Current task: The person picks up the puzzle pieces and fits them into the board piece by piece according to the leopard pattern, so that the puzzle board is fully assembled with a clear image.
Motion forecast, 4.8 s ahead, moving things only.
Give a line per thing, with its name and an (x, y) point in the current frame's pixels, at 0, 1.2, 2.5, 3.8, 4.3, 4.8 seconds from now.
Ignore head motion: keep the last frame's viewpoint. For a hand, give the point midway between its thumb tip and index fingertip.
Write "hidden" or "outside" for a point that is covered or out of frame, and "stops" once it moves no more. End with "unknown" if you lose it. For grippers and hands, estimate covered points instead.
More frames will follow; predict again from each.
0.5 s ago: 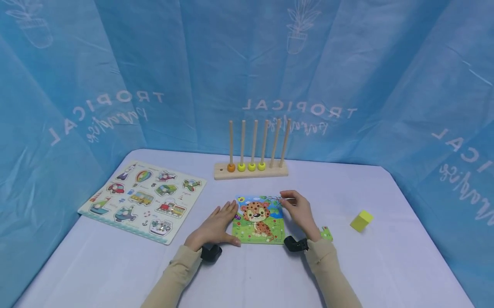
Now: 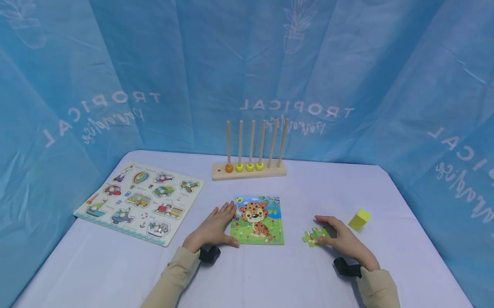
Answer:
green grass jigsaw piece: (316, 236) (317, 204) (259, 218) (243, 230) stops
right hand: (309, 225) (311, 193) (253, 211) (235, 224) (276, 198) (293, 198)

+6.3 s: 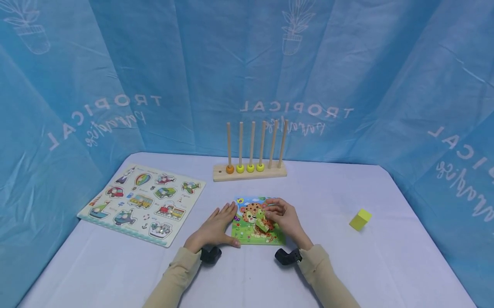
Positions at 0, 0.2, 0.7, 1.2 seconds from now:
right hand: (260, 207) (254, 212) (247, 223) unknown

